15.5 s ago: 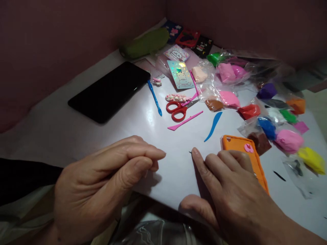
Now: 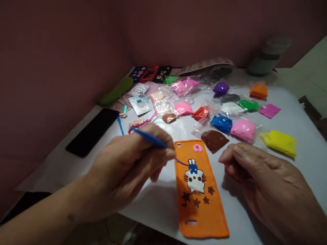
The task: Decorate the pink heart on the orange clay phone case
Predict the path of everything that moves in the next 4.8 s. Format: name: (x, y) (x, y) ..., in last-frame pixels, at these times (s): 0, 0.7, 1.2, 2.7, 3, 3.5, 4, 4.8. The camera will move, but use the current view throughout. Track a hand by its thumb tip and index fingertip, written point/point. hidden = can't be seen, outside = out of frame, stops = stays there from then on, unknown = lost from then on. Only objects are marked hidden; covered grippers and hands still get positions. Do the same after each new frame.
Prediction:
blue plastic sculpting knife: hidden (201, 126) (199, 125) (180, 122) (181, 123) (182, 123) (182, 122) (188, 123)
thin black clay strip: hidden (207, 145) (205, 144) (199, 147) (199, 148) (203, 145) stops
right hand: (230, 149)/(222, 163) (209, 153)/(206, 148) (208, 147)/(205, 147) (204, 145)/(200, 146) (204, 145)/(203, 150) (209, 143)/(209, 149) (207, 143)/(209, 149) (206, 144)/(209, 153)

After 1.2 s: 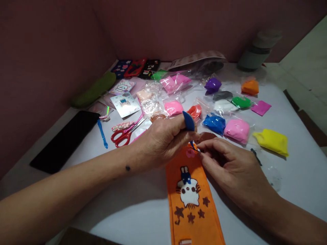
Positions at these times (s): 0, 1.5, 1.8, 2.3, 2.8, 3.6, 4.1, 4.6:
blue plastic sculpting knife: (191, 131) (170, 126) (171, 127) (172, 127) (172, 126) (179, 127) (180, 128) (180, 130)
thin black clay strip: (198, 151) (192, 153) (192, 154) (196, 151) (196, 150) (195, 150) stops
left hand: (192, 134)/(190, 141) (177, 120)/(171, 134) (177, 122)/(174, 135) (177, 123)/(173, 136) (180, 122)/(176, 135) (189, 126)/(187, 135) (188, 130)/(187, 137) (187, 133)/(185, 142)
right hand: (202, 153)/(199, 153) (197, 151)/(193, 152) (197, 151)/(196, 156) (202, 148)/(203, 155) (201, 148)/(203, 155) (200, 149)/(203, 160) (200, 151)/(204, 161) (201, 152)/(205, 161)

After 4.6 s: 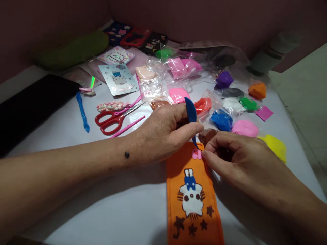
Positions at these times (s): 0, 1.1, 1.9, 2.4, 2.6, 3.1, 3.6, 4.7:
blue plastic sculpting knife: (193, 122) (191, 122) (187, 116) (189, 119) (189, 119) (189, 118) (190, 120) (191, 121)
left hand: (201, 126)/(197, 137) (198, 126)/(200, 134) (197, 118)/(197, 129) (197, 123)/(199, 132) (198, 123)/(199, 132) (198, 123)/(199, 133) stops
right hand: (208, 150)/(212, 162) (206, 153)/(211, 161) (207, 156)/(208, 159) stops

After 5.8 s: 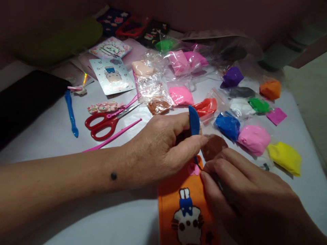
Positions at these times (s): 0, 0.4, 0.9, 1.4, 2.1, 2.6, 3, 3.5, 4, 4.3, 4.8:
blue plastic sculpting knife: (195, 133) (196, 135) (196, 136) (195, 136) (197, 138) (199, 142) (200, 142) (200, 143) (197, 139) (197, 139) (198, 143)
left hand: (206, 139)/(204, 149) (207, 141)/(206, 149) (207, 143)/(208, 152) (207, 140)/(205, 151) (208, 143)/(207, 154) (209, 148)/(207, 160) (210, 148)/(208, 159) (210, 150)/(209, 159) (214, 145)/(212, 156) (212, 146)/(209, 158) (209, 154)/(203, 161)

